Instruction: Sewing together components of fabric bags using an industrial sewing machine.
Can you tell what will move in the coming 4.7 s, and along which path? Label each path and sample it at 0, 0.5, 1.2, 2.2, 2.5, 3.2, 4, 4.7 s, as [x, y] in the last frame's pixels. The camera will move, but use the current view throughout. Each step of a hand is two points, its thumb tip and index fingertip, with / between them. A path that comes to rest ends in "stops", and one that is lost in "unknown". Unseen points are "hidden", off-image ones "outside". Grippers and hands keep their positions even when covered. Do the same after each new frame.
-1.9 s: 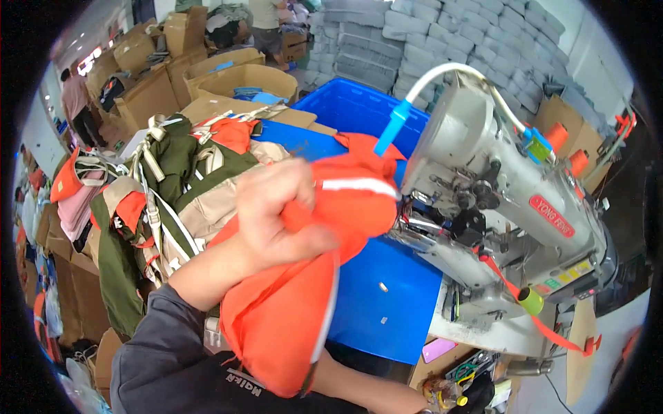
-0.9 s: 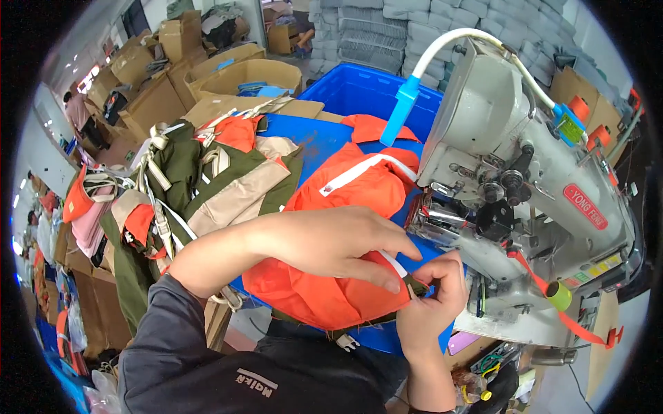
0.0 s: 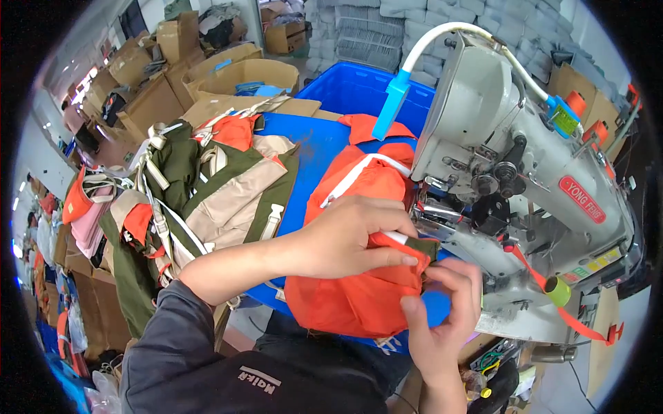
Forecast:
orange-lined olive bag with white zipper: [357, 248] [348, 246] [350, 246] [350, 243] [350, 243] [349, 243] [348, 237] [353, 243]
left hand: [407, 262]/[407, 241] [400, 277]/[422, 255] [385, 275]/[397, 251] [397, 279]/[405, 258] [390, 283]/[392, 263] [395, 284]/[396, 268] [404, 266]/[404, 250] [423, 219]/[417, 216]
right hand: [392, 299]/[422, 273] [401, 276]/[412, 277] [402, 278]/[412, 276] [395, 284]/[410, 290] [400, 287]/[410, 291] [396, 284]/[416, 287] [407, 268]/[418, 267] [430, 228]/[425, 232]

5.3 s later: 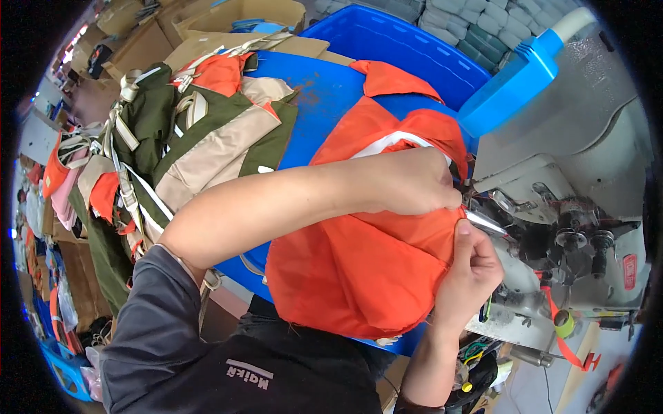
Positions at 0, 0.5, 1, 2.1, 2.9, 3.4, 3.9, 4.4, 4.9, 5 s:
orange-lined olive bag with white zipper: [368, 228] [367, 225] [371, 221] [374, 216] [373, 225] [375, 218] [374, 218] [377, 197] [377, 193] [371, 190]
left hand: [446, 207]/[437, 212] [446, 206]/[438, 209] [447, 197]/[441, 201] [445, 197]/[445, 198] [449, 192]/[442, 167] [415, 270]/[418, 250] [426, 274]/[445, 252] [447, 251]/[452, 236] [350, 139]/[323, 104] [314, 111]/[289, 101]
right hand: [465, 223]/[453, 225] [465, 222]/[450, 228] [468, 217]/[451, 230] [602, 345]/[610, 331] [438, 260]/[445, 245] [420, 259]/[426, 248] [423, 266]/[430, 244] [448, 245]/[443, 224] [447, 256]/[460, 238] [426, 274]/[464, 249]

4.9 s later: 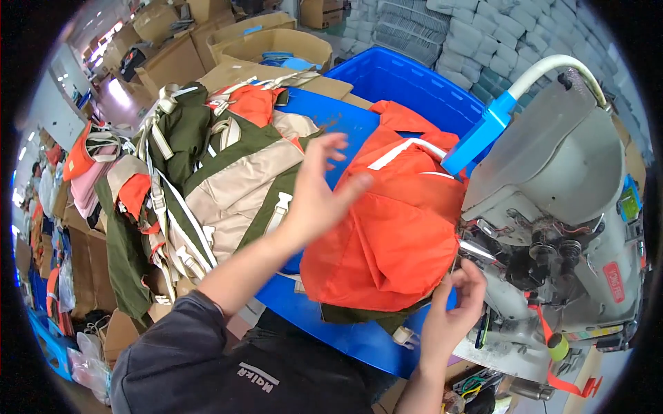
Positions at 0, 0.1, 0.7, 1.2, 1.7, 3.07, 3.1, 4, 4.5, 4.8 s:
orange-lined olive bag with white zipper: [385, 223] [381, 220] [404, 219] [360, 243] [373, 230] [374, 244] [376, 246] [392, 248] [391, 237] [395, 223]
left hand: [365, 174]/[344, 142] [334, 148]/[313, 136] [415, 130]/[404, 137] [274, 192]/[275, 191] [360, 321]/[388, 287] [374, 309]/[388, 283] [383, 305]/[396, 280] [398, 297]/[419, 271] [397, 318]/[430, 280] [405, 298]/[433, 263]
right hand: [445, 279]/[457, 263] [425, 296]/[460, 273] [416, 301]/[446, 281] [402, 322]/[435, 302] [383, 323]/[393, 312] [388, 318]/[401, 286] [387, 320]/[397, 288] [388, 321]/[396, 297] [408, 315]/[423, 278] [416, 297]/[431, 259]

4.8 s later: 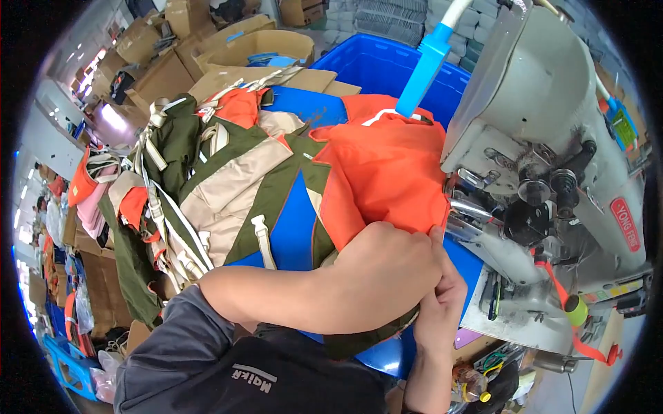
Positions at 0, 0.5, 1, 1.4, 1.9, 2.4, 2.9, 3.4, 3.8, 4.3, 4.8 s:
orange-lined olive bag with white zipper: [383, 197] [384, 177] [372, 180] [381, 196] [377, 220] [379, 217] [382, 211] [381, 205] [379, 209] [378, 212] [378, 207]
left hand: [402, 273]/[429, 234] [410, 246]/[433, 210] [386, 267]/[409, 225] [350, 256]/[344, 225] [363, 331]/[400, 301] [364, 327]/[399, 295] [378, 318]/[414, 290] [376, 302]/[414, 276] [371, 310]/[403, 284] [374, 292]/[396, 277] [376, 301]/[405, 278]
right hand: [414, 271]/[426, 230] [425, 244]/[429, 207] [417, 240]/[415, 214] [412, 267]/[438, 240] [418, 269]/[424, 259] [434, 240]/[428, 233] [444, 229]/[434, 217] [433, 239]/[434, 222] [399, 291]/[407, 275] [398, 292]/[399, 281] [401, 295]/[405, 282]

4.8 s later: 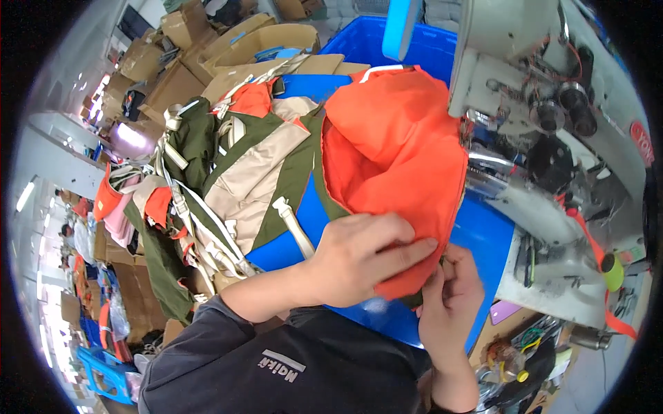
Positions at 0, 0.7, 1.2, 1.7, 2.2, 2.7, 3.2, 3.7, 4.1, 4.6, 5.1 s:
orange-lined olive bag with white zipper: [394, 171] [395, 168] [393, 156] [393, 146] [390, 140] [388, 136] [397, 130] [405, 135] [399, 131] [391, 127] [391, 118]
left hand: [401, 270]/[429, 242] [410, 268]/[433, 246] [419, 247]/[442, 224] [424, 225]/[445, 201] [425, 221]/[445, 195] [425, 205]/[443, 181] [431, 193]/[447, 175] [442, 167]/[439, 167] [424, 197]/[448, 172] [432, 199]/[454, 173] [438, 191]/[459, 161]
right hand: [427, 263]/[431, 248] [453, 224]/[447, 209] [460, 211]/[451, 195] [462, 197]/[453, 180] [446, 221]/[448, 201] [454, 203]/[452, 185] [455, 198]/[451, 182] [461, 192]/[451, 182] [459, 198]/[452, 184] [463, 200]/[457, 183] [469, 192]/[461, 179]

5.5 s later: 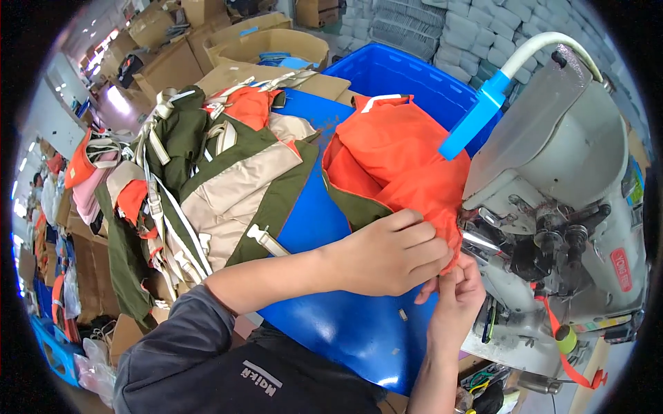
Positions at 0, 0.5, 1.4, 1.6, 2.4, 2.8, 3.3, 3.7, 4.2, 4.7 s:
orange-lined olive bag with white zipper: [394, 176] [392, 169] [392, 172] [392, 171] [391, 162] [394, 163] [398, 165] [381, 155] stops
olive and beige bag panel with buckles: [236, 194] [236, 194] [236, 194] [236, 194] [236, 194] [236, 194] [236, 194] [236, 194] [240, 195] [223, 222]
left hand: [422, 273]/[451, 252] [427, 262]/[447, 242] [425, 271]/[441, 247] [429, 266]/[445, 242] [438, 233]/[449, 220] [435, 232]/[450, 219] [399, 247]/[408, 187] [373, 246]/[384, 193] [227, 192]/[215, 189] [121, 169]/[121, 171]
right hand: [447, 262]/[443, 254] [448, 257]/[443, 253] [462, 246]/[449, 262] [461, 247]/[447, 263] unknown

